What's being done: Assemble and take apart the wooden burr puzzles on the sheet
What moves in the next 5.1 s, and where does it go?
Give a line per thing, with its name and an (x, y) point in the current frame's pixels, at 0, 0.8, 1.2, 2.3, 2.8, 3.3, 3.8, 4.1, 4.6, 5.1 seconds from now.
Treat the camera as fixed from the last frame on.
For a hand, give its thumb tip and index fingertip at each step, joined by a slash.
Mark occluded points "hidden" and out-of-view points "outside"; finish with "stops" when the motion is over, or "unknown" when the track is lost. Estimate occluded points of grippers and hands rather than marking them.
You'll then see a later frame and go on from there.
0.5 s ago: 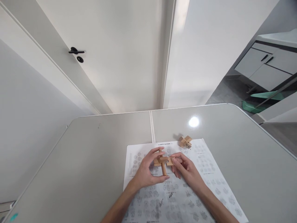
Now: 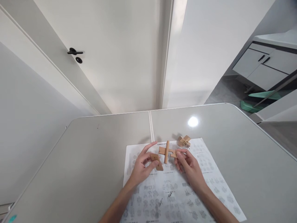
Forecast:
flat notched wooden piece: (156, 162) (140, 150) (138, 150) stops
flat slotted wooden piece: (167, 152) (162, 158) (162, 160) (160, 169) (149, 169) (145, 165) (148, 171) hidden hidden hidden
flat notched wooden piece: (168, 152) (165, 158) (165, 160) (163, 167) (163, 165) (160, 174) (159, 174) (157, 177) (160, 169) (151, 158)
left hand: (158, 160)/(160, 161) (143, 146)/(144, 145) (141, 146)/(142, 143) (166, 187)/(160, 153) (151, 181)/(149, 154) (147, 176)/(148, 153) (147, 184)/(157, 161) (160, 188)/(163, 161) (159, 175)/(162, 157) (150, 164)/(152, 149)
right hand: (177, 152)/(175, 154) (173, 157)/(171, 158) (172, 159)/(170, 159) (171, 162)/(168, 164) (172, 160)/(170, 163) (167, 165)/(163, 166) (167, 165)/(161, 162) (164, 169)/(159, 162) stops

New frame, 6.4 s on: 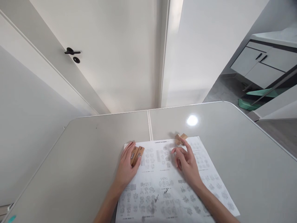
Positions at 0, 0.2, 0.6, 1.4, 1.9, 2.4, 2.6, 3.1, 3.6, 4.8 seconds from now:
pale notched wooden block: (181, 139) (181, 139) (181, 140) (178, 140) (174, 142) (169, 152) (168, 152) (168, 154) (168, 158) (170, 157)
pale notched wooden block: (179, 140) (179, 140) (178, 141) (176, 140) (172, 142) (166, 152) (166, 152) (165, 153) (166, 157) (166, 157)
wooden block with dark logo: (183, 139) (183, 139) (183, 141) (181, 139) (176, 141) (171, 151) (171, 149) (171, 152) (173, 159) (174, 156)
left hand: (139, 156)/(136, 144) (138, 156)/(136, 144) (139, 156)/(137, 145) (140, 160)/(145, 151) (151, 166)/(157, 164) (177, 163)/(172, 144) (178, 161)/(172, 144) (178, 167)/(172, 147) (178, 174)/(173, 152) (181, 170)/(173, 148)
right hand: (178, 149)/(178, 138) (179, 147)/(180, 137) (180, 146)/(181, 136) (178, 148)/(178, 143) (175, 150)/(175, 149) (181, 155)/(179, 161) (179, 153)/(177, 157) (175, 154)/(169, 152) (170, 163)/(171, 169) (170, 158)/(171, 159)

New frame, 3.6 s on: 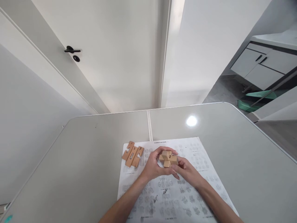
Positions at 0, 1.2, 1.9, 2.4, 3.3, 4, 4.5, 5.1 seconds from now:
left hand: (177, 175)/(173, 152) (180, 170)/(173, 149) (180, 173)/(175, 149) (179, 173)/(175, 151) (166, 154)/(172, 151) (175, 164)/(169, 146) (173, 163)/(166, 152) (172, 162)/(170, 150)
right hand: (170, 164)/(170, 170) (170, 158)/(170, 159) (178, 158)/(166, 151) (178, 154)/(165, 151) (171, 161)/(171, 156) (177, 157)/(174, 152) (175, 157)/(171, 152) (170, 160)/(169, 157)

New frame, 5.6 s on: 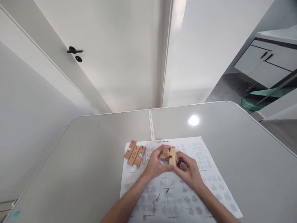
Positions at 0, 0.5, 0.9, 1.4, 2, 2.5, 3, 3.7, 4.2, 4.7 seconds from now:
pale notched wooden block: (172, 156) (170, 155) (165, 147) (156, 158) (150, 156) (145, 154) stops
pale notched wooden block: (166, 153) (162, 158) (179, 149) (178, 149) (169, 158) (165, 166) (166, 174) (172, 177) (157, 167) (155, 165)
wooden block with dark logo: (176, 159) (174, 156) (184, 153) (181, 152) (174, 161) (171, 163) (170, 164) (173, 160) (168, 165) (165, 166)
left hand: (179, 172)/(174, 150) (175, 165)/(171, 146) (170, 150)/(164, 139) (161, 164)/(159, 149) (158, 166)/(157, 153) (165, 166)/(161, 170) (163, 175)/(164, 179) (167, 176)/(169, 180) (156, 160)/(153, 166) (156, 156)/(154, 159)
right hand: (170, 163)/(174, 164) (168, 166)/(177, 171) (184, 150)/(187, 157) (182, 149)/(185, 156) (175, 158)/(179, 164) (170, 163)/(169, 167) (166, 164)/(168, 168) (170, 156)/(173, 161) (167, 160)/(172, 168) (164, 161)/(164, 160)

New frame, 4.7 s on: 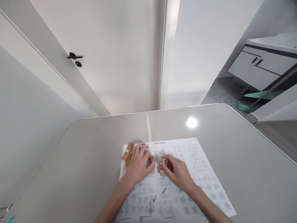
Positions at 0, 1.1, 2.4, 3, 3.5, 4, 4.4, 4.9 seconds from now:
pale notched wooden block: (152, 166) (146, 163) (143, 160) stops
wooden block with dark logo: (162, 167) (151, 160) (148, 157) stops
left hand: (153, 157)/(151, 160) (152, 164)/(155, 153) (119, 136)/(119, 136) stops

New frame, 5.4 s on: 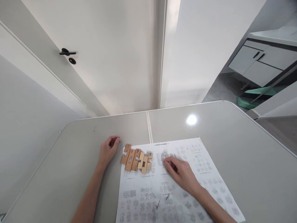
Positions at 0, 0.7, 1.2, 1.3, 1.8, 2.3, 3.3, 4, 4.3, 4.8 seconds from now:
flat notched wooden piece: (126, 154) (126, 154) (125, 158) (126, 159) (126, 158) (125, 160) (122, 168) hidden hidden hidden
flat slotted wooden piece: (130, 160) (130, 160) (130, 159) (130, 160) (131, 157) (130, 158) (126, 164) (124, 170) (125, 175) (143, 184)
flat notched wooden piece: (136, 160) (136, 160) (136, 160) (136, 160) (137, 157) (135, 158) (132, 164) (130, 168) (132, 174) (152, 183)
left hand: (119, 139)/(119, 139) (119, 139)/(119, 138) (134, 168)/(134, 148) (136, 174)/(136, 148) (137, 166)/(138, 146) (137, 167)/(138, 149) (134, 173)/(136, 153) (131, 177)/(131, 154) (133, 183)/(132, 159) (157, 204)/(150, 165)
right hand: (167, 162)/(165, 167) (166, 162)/(164, 167) (166, 162)/(164, 167) (166, 162)/(164, 167) (166, 162)/(164, 167) (166, 162)/(164, 167) (166, 162)/(164, 167) (166, 162)/(164, 167) (166, 162)/(164, 167) (169, 167)/(160, 163)

